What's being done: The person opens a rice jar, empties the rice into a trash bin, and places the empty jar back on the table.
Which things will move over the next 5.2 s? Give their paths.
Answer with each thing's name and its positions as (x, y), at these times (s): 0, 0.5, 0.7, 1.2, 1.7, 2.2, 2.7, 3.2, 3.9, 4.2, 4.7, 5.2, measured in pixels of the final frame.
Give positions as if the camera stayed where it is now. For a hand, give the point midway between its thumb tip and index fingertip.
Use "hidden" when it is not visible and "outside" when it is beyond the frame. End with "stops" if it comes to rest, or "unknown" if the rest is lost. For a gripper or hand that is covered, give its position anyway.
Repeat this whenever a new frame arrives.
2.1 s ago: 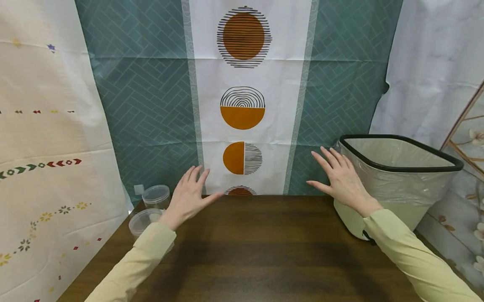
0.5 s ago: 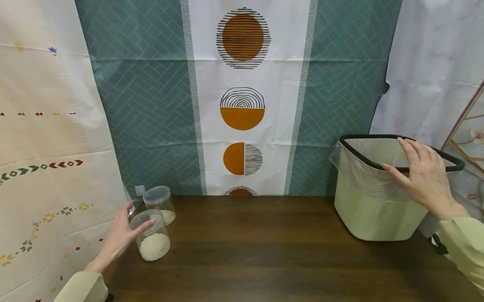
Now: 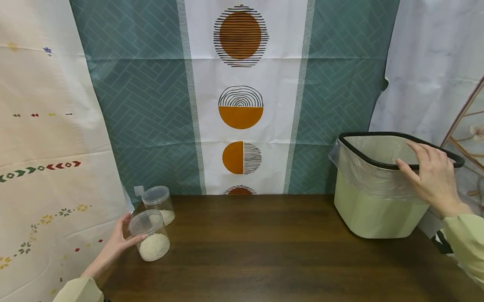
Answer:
clear plastic rice jar: (151, 237) (152, 237) (151, 236) (154, 236) (165, 227) (179, 220) (188, 216) (196, 215) (205, 216) (209, 217) (211, 214) (215, 217)
round clear plastic jar lid: (146, 222) (146, 222) (146, 222) (149, 220) (159, 211) (175, 203) (185, 199) (196, 198) (207, 198) (212, 198) (213, 196) (219, 199)
pale green trash bin with black rim and liner: (389, 184) (389, 184) (389, 184) (389, 184) (388, 183) (388, 183) (383, 184) (372, 182) (360, 183) (353, 182) (339, 181) (322, 180)
left hand: (133, 225) (145, 231) (147, 232) (151, 231) (161, 223) (177, 217) (186, 212) (194, 210) (205, 208) (210, 208) (212, 206) (217, 208)
right hand: (403, 150) (408, 151) (409, 152) (408, 156) (406, 160) (407, 163) (398, 162) (384, 163) (369, 163) (361, 163) (344, 162) (325, 163)

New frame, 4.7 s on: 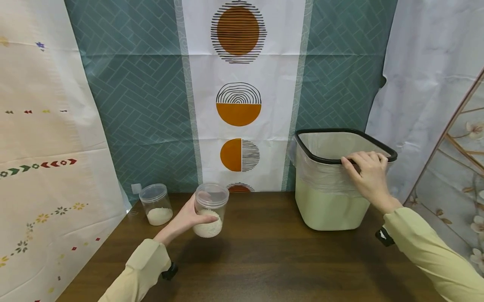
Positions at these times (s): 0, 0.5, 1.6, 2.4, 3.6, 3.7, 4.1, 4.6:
clear plastic rice jar: (209, 212) (214, 215) (222, 219) (235, 221) (250, 211) (252, 210) (256, 207) (262, 202)
round clear plastic jar lid: (212, 194) (217, 196) (229, 202) (245, 205) (262, 195) (263, 194) (268, 191) (274, 185)
pale green trash bin with black rim and liner: (337, 179) (321, 178) (295, 177) (284, 177) (275, 176) stops
left hand: (211, 204) (215, 206) (224, 213) (238, 218) (255, 205) (256, 204) (260, 202) (265, 199)
right hand: (342, 160) (324, 161) (289, 162) (275, 160) (266, 159) (267, 159) (272, 157) (278, 164)

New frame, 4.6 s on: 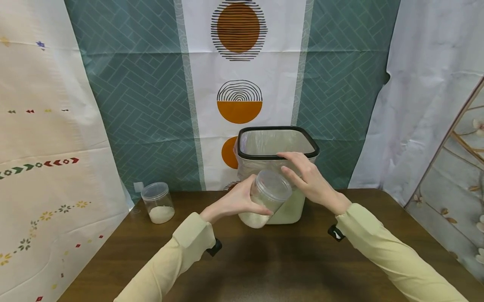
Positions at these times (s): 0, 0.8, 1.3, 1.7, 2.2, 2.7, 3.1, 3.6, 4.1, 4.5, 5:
clear plastic rice jar: (263, 200) (267, 190) (269, 189) (270, 189) (270, 189) (270, 197) (269, 200) (263, 194) stops
round clear plastic jar lid: (275, 184) (277, 172) (279, 171) (280, 170) (278, 171) (278, 176) stops
left hand: (266, 198) (271, 186) (273, 186) (273, 185) (270, 185) (274, 188) (275, 192) (268, 188) stops
right hand: (279, 163) (283, 171) (280, 174) (279, 172) (277, 172) (276, 176) (277, 177) (284, 175) (285, 179) (282, 178) (277, 178)

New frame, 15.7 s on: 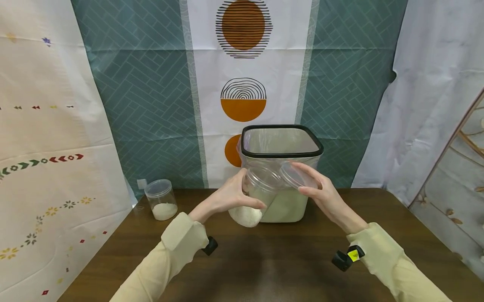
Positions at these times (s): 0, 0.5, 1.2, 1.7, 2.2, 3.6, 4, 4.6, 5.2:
clear plastic rice jar: (254, 196) (246, 190) (243, 186) (242, 181) (240, 174) (226, 163) (220, 161) (211, 161) (205, 159)
round clear plastic jar lid: (299, 176) (305, 189) (306, 208) (302, 219) (299, 227) (295, 235) stops
left hand: (256, 190) (249, 181) (246, 175) (245, 173) (242, 165) (227, 156) (220, 155) (211, 153) (205, 151)
right hand: (294, 176) (300, 188) (301, 208) (298, 218) (296, 225) (292, 234) (293, 237) (292, 239) (297, 229)

